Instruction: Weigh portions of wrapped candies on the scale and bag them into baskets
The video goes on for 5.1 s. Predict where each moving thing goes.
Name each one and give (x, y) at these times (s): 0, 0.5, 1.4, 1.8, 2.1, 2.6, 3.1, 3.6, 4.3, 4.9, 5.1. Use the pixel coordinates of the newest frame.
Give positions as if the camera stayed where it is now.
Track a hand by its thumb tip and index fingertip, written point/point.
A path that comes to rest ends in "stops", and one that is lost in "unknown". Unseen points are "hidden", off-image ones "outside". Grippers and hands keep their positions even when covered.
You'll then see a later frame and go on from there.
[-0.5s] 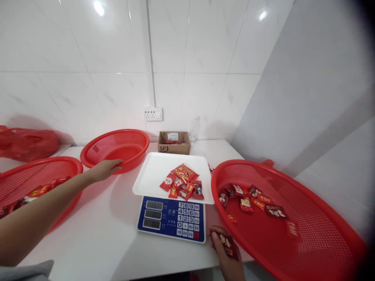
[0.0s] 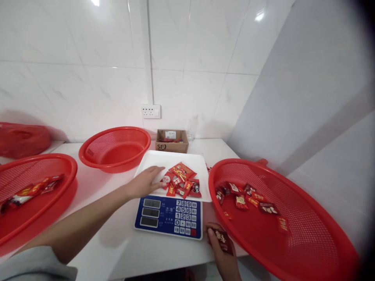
handful of red and white candies: (167, 180) (172, 179) (124, 148) (116, 163) stops
handful of small red candies: (181, 190) (181, 190) (181, 190) (186, 189) (185, 190) (171, 179) (123, 148) (125, 158) stops
large red packet and dark candy bunch: (187, 176) (187, 176) (187, 176) (187, 176) (187, 176) (187, 176) (187, 176) (187, 176) (192, 180) (190, 184) (191, 185)
left hand: (164, 181)/(165, 168) (178, 189)/(179, 177) (136, 150)/(138, 144) (189, 201)/(190, 183) (194, 203)/(189, 189) (175, 177)/(172, 178) (131, 143)/(126, 144) (194, 180)/(193, 166) (204, 197)/(201, 180) (195, 195)/(197, 181) (192, 192)/(197, 179)

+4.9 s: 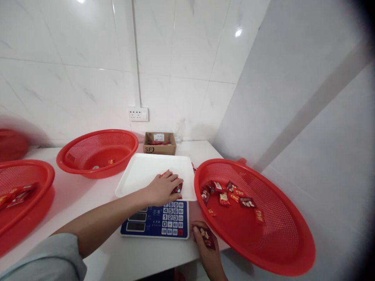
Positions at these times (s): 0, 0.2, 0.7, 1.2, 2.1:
large red packet and dark candy bunch: (176, 184) (176, 185) (176, 185) (176, 188) (152, 168)
left hand: (181, 196)/(184, 182) (179, 193)/(184, 180) (176, 184)/(178, 178) (183, 207)/(181, 181) (153, 173)/(155, 163)

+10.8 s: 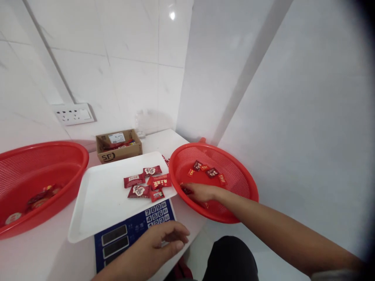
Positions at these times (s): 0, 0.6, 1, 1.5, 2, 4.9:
dark red and brown candy: (187, 190) (186, 189) (189, 186) (181, 198) (173, 220) (128, 205)
left hand: (184, 245)/(189, 238) (167, 236)/(171, 231) (166, 229)/(168, 223) (163, 216)/(165, 205) (169, 221)/(177, 217) (129, 206)/(133, 199)
right hand: (188, 198)/(178, 192) (180, 189)/(174, 187) (185, 192)/(177, 180) (181, 201)/(168, 178) (170, 224)/(169, 211) (202, 208)/(197, 212)

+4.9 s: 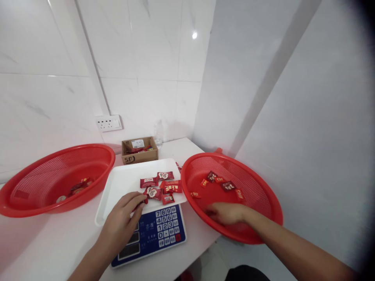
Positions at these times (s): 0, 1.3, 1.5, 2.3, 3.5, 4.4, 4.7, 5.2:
dark red and brown candy: (142, 200) (142, 200) (141, 201) (137, 201) (137, 201) (141, 195) (140, 191) (139, 192)
small orange-red candy: (195, 195) hidden hidden (169, 213) (153, 205) (143, 206) stops
small red candy with emblem: hidden hidden hidden (193, 210) (199, 212) stops
left hand: (143, 202)/(147, 197) (142, 207)/(145, 201) (144, 209)/(148, 202) (171, 211)/(177, 210) (153, 207)/(158, 203) (143, 197)/(147, 193) (143, 191)/(143, 191) (159, 207)/(160, 196)

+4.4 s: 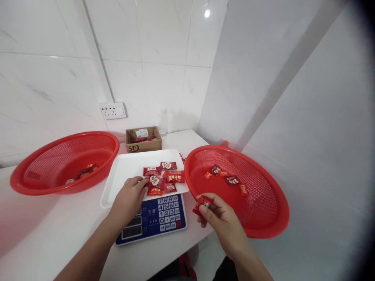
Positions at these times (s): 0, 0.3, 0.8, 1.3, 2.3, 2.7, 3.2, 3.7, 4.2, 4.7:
small red candy with emblem: (202, 205) (202, 205) (200, 205) (199, 205) (201, 208) (190, 212) (183, 218) (183, 225) (180, 227) (180, 216)
left hand: (145, 185)/(149, 182) (145, 179)/(146, 179) (161, 195)/(162, 185) (179, 195)/(179, 177) (171, 185)/(171, 169) (189, 213)/(191, 211) (185, 211)/(180, 220) (188, 213)/(178, 232) (190, 219)/(179, 237) (187, 214)/(182, 226)
right hand: (198, 203)/(196, 202) (198, 204)/(196, 202) (196, 203)/(194, 202) (195, 204)/(193, 203) (197, 207)/(195, 206) (186, 216)/(183, 198) (182, 221)/(185, 235) (182, 226)/(189, 243) (180, 228)/(186, 247) (185, 223)/(185, 231)

